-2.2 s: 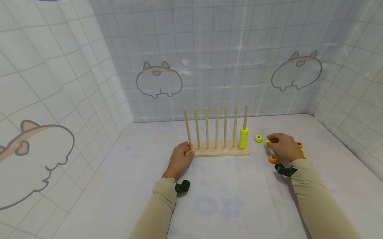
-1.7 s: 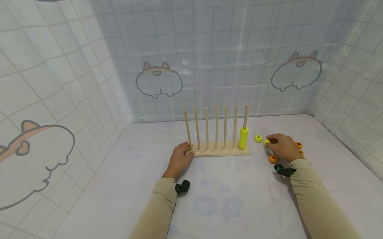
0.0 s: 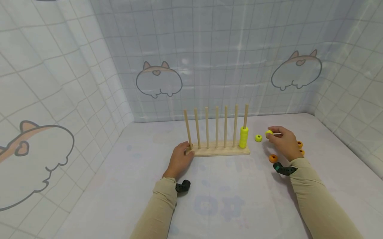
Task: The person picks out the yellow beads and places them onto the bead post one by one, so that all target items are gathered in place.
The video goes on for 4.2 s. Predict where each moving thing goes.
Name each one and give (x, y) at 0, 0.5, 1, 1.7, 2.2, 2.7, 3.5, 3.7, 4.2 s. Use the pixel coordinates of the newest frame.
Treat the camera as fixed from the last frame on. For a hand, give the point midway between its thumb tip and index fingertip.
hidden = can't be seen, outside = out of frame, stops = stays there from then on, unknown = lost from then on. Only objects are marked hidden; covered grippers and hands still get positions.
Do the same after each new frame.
yellow bead: (269, 133) (269, 133) (267, 132) (264, 131) (260, 130) (256, 129) (254, 127) (255, 125) (257, 121)
right hand: (264, 132) (264, 132) (263, 131) (259, 130) (255, 129) (251, 128) (249, 125) (249, 123) (251, 119)

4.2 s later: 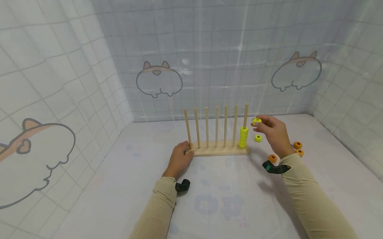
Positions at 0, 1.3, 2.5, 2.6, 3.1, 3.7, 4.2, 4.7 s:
yellow bead: (257, 121) (255, 104) (250, 101) (250, 101) (249, 101) (248, 102) (248, 103) (247, 106)
right hand: (251, 119) (250, 101) (244, 99) stops

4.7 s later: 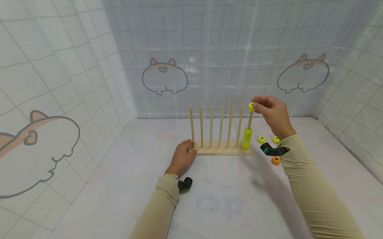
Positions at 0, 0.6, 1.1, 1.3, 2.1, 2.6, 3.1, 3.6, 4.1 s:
yellow bead: (252, 106) (249, 126) stops
right hand: (249, 101) (251, 104) (257, 115) (259, 118) (268, 123) (272, 126) (275, 131) (274, 136) (272, 139)

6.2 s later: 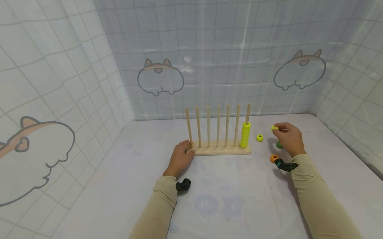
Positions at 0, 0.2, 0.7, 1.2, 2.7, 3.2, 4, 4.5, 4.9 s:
yellow bead: (274, 128) (274, 127) (270, 127) (266, 126) (259, 119) (254, 115) (255, 105) (255, 101) (253, 100)
right hand: (271, 128) (270, 127) (265, 125) (261, 125) (254, 117) (249, 112) (250, 103) (250, 99) (247, 98)

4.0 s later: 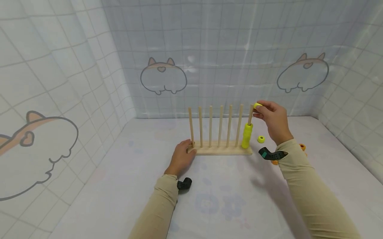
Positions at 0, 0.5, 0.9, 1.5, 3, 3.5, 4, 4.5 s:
yellow bead: (257, 106) (257, 102) (255, 100) (253, 103) (249, 122) stops
right hand: (252, 103) (252, 99) (249, 99) (248, 101) (254, 119) (260, 125) (261, 131) (259, 135)

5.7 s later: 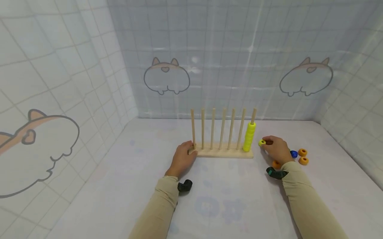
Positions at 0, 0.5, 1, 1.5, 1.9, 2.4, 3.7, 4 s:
yellow bead: (262, 143) (262, 143) (262, 142) (263, 140) (263, 139) (265, 134) (264, 126) (264, 122)
right hand: (259, 143) (259, 144) (259, 143) (259, 142) (259, 139) (261, 133) (261, 124) (261, 121)

